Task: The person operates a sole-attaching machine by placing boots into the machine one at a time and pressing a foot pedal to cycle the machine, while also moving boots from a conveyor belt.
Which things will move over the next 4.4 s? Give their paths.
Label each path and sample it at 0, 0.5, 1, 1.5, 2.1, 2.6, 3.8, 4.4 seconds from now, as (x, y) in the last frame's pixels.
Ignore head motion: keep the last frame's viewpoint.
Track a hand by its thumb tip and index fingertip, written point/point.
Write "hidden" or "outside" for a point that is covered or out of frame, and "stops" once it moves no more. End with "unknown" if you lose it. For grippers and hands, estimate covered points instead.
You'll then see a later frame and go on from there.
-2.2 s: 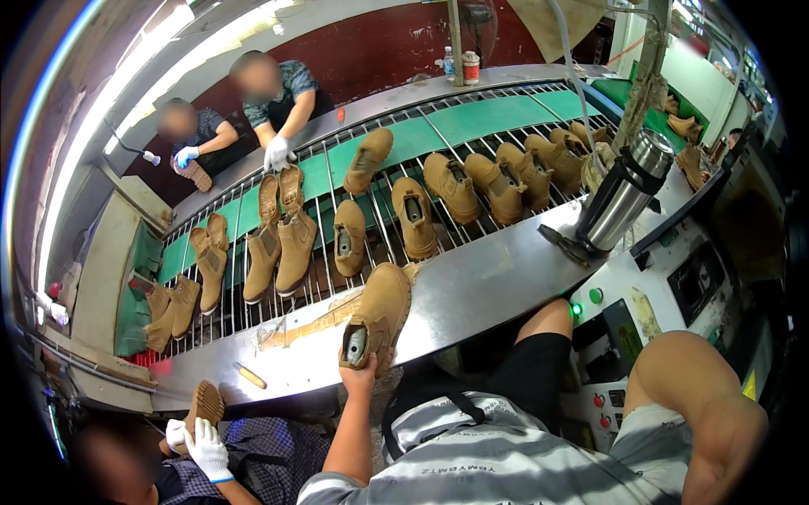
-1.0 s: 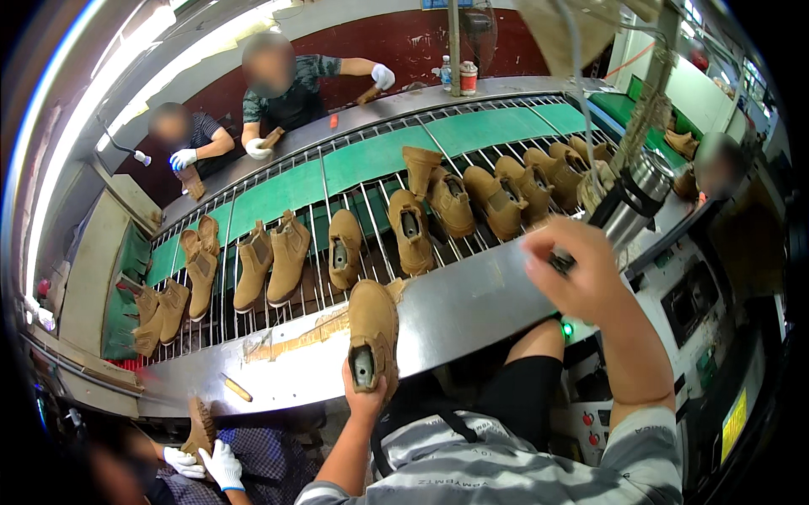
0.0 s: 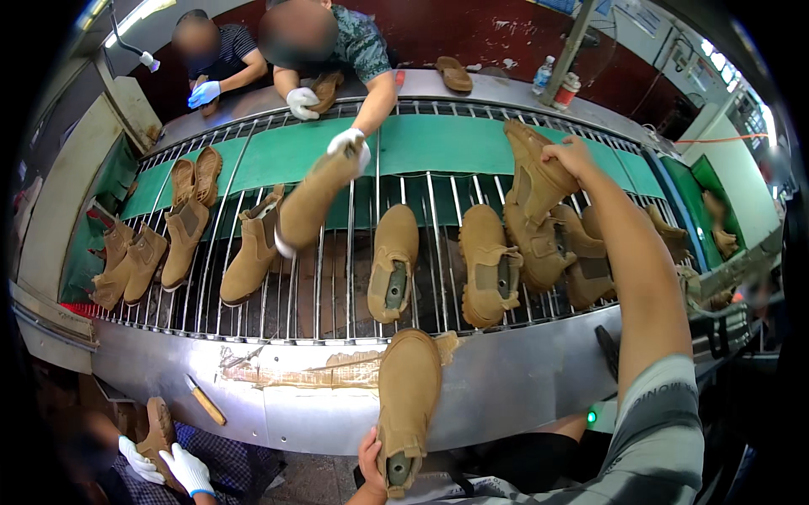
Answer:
tan suede boot: (537, 174) (650, 417) (661, 496) (673, 484) (719, 440) (707, 416) (709, 423) (707, 424)
left hand: (396, 451)/(378, 443) (410, 495)/(393, 483) outside (612, 485)/(627, 461) (595, 409)/(597, 407) (540, 381)/(541, 381) (542, 384)/(543, 386) (543, 389)/(545, 389)
right hand: (547, 155)/(557, 144) (664, 446)/(656, 411) outside/(654, 494) outside/(677, 477) (702, 461)/(718, 453) (711, 411)/(719, 422) (691, 418)/(705, 417) (693, 418)/(705, 412)

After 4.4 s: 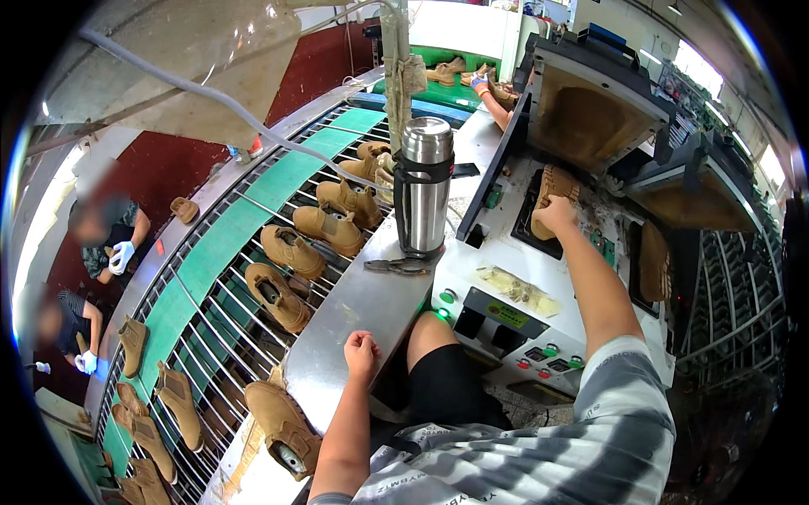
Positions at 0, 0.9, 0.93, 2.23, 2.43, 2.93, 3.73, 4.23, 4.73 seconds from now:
tan suede boot: (283, 428) (283, 428) (283, 428) (225, 374) (220, 345) (236, 326) (265, 295) stops
tan suede boot: (654, 261) (654, 261) (654, 261) (654, 261) (654, 261) (654, 261) (653, 263) (678, 276) (534, 343)
left hand: (370, 335)/(371, 335) (438, 306)/(440, 299) (440, 304)/(442, 298) (225, 388)/(222, 384) (225, 353)/(217, 355) (268, 339)/(236, 339) (301, 369)/(285, 358) (306, 372)/(295, 366) (430, 387)/(408, 339)
right hand: (535, 214)/(549, 195) (512, 356)/(512, 355) (504, 364)/(504, 363) (420, 344)/(423, 345) (428, 343)/(431, 344) (430, 347)/(432, 346) (649, 272)/(670, 265) (648, 305)/(678, 304) (487, 362)/(495, 320)

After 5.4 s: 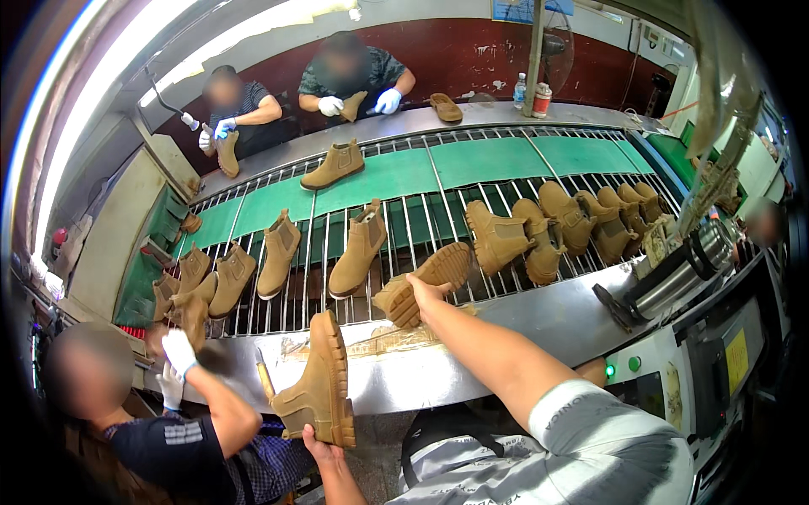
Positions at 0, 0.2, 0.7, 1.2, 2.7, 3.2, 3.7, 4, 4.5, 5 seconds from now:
tan suede boot: (316, 383) (325, 372) (402, 267) (442, 249) (466, 255) stops
tan suede boot: (423, 283) (427, 284) (571, 377) (659, 364) hidden hidden hidden hidden hidden hidden
left hand: (308, 426)/(312, 401) (312, 413)/(317, 395) (385, 272)/(371, 264) (444, 273)/(417, 266) (524, 334)/(521, 333) (527, 330)/(524, 328) (601, 493)/(601, 493) (615, 486)/(615, 486) (586, 366)/(583, 364) (559, 358)/(558, 357)
right hand: (408, 277)/(451, 287) (412, 283)/(453, 287) (584, 386)/(555, 373) (645, 408)/(628, 377) unknown

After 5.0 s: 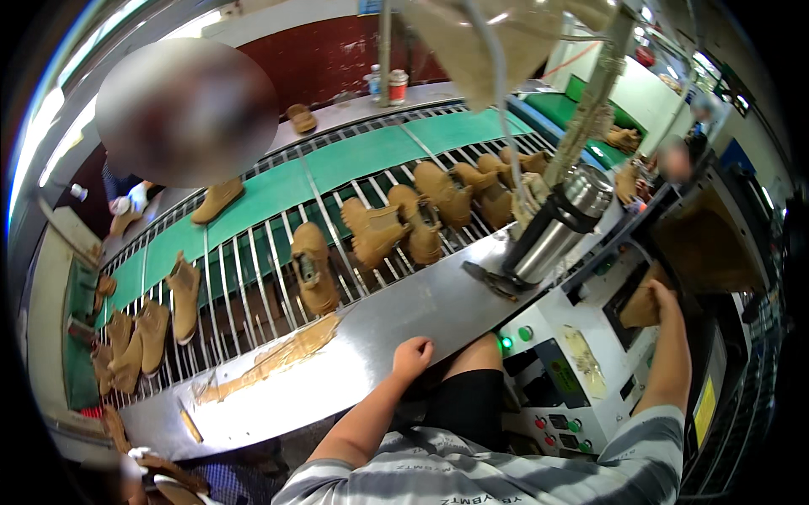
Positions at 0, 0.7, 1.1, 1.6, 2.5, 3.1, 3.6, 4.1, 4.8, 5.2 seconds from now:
tan suede boot: (645, 300) (436, 328) (233, 322) (257, 278) (267, 280) (296, 269) stops
tan suede boot: hidden hidden hidden hidden (126, 304) (126, 295) (135, 290) (148, 276) (512, 334) (578, 352)
left hand: (430, 344)/(430, 343) (369, 359)/(395, 332) (216, 354)/(222, 339) (272, 295)/(250, 290) (277, 311)/(260, 302) (139, 294)/(133, 294) (144, 317)/(130, 307) (146, 315)/(129, 293) (469, 353)/(518, 360) (504, 373)/(504, 368)
right hand: (651, 284)/(655, 288) (458, 404)/(471, 341) (441, 360)/(461, 329) (459, 355)/(493, 334) (464, 344)/(477, 332) (337, 396)/(336, 395) (330, 408)/(332, 404) (329, 395)/(327, 389) (532, 342)/(486, 311) (592, 373)/(571, 341)

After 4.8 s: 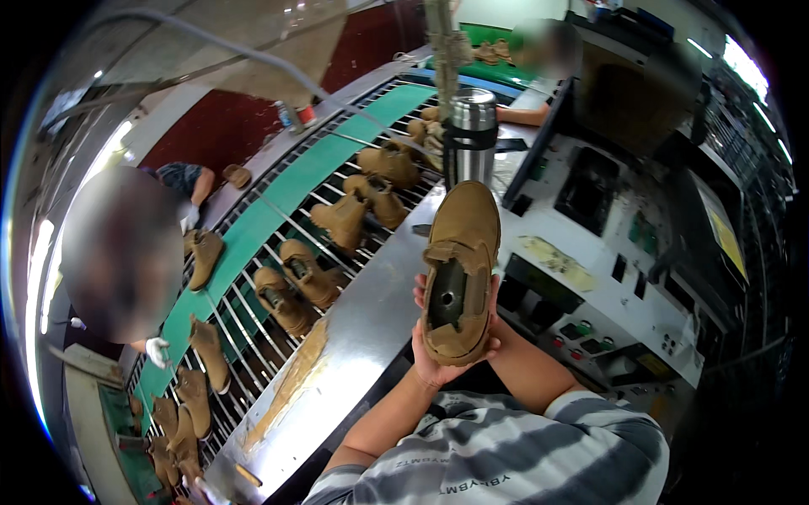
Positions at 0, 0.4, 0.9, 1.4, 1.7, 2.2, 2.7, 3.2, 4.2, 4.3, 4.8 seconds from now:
tan suede boot: hidden (692, 247) (692, 247) (692, 247) (692, 247) (692, 247) (692, 247) (692, 247) (692, 246) (693, 251) (722, 296)
tan suede boot: (460, 271) (543, 262) (527, 264) (524, 275) (535, 274) (617, 176) (603, 187) (600, 182) (593, 185) (593, 185) hidden
left hand: (428, 307)/(481, 295) (478, 313)/(475, 308) (485, 319)/(481, 294) (491, 332)/(486, 283) (495, 324)/(496, 292) (393, 320)/(390, 324) (392, 321)/(390, 326) (390, 319)/(388, 323) (459, 273)/(474, 273) (447, 289)/(457, 289) (403, 329)/(412, 327)
right hand: (496, 273)/(440, 264) (574, 278)/(538, 256) (546, 287)/(543, 250) (541, 295)/(547, 244) (557, 284)/(560, 245) (620, 160)/(641, 149) (595, 174)/(622, 174) (585, 187)/(600, 183) (681, 265)/(705, 257) (686, 263)/(704, 253) (691, 308)/(715, 313)

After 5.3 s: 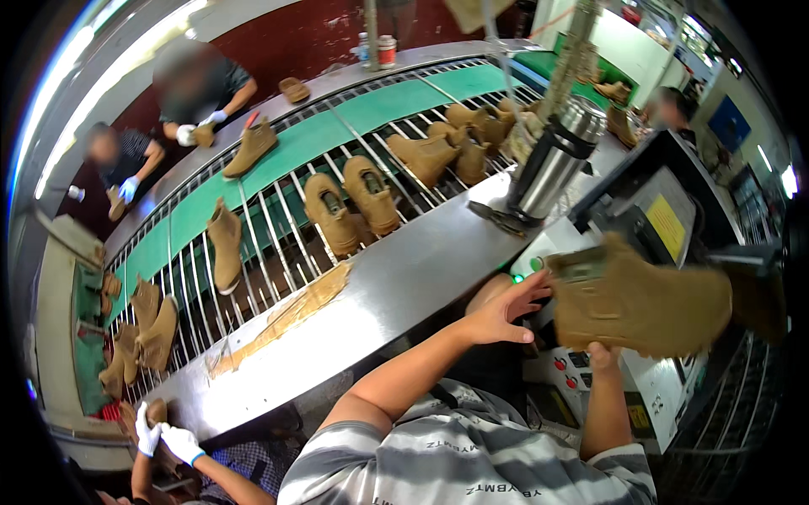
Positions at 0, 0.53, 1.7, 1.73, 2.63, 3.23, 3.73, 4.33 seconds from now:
tan suede boot: (632, 303) (266, 260) (290, 236) (295, 232) stops
tan suede boot: hidden hidden (202, 200) (202, 200) (202, 200) (202, 200) (208, 202) (223, 271)
left hand: (529, 337)/(542, 273) (261, 289)/(254, 281) (314, 280)/(294, 274) (325, 279)/(303, 271) (345, 211)/(324, 208) (215, 246)/(214, 247) (211, 231)/(214, 239) (182, 206)/(186, 220)
right hand: (595, 347)/(606, 306) (524, 337)/(526, 338) (525, 375)/(525, 377) (525, 375)/(525, 377) (526, 376)/(525, 378) (410, 315)/(408, 316) (378, 331)/(381, 326) (435, 348)/(429, 350)

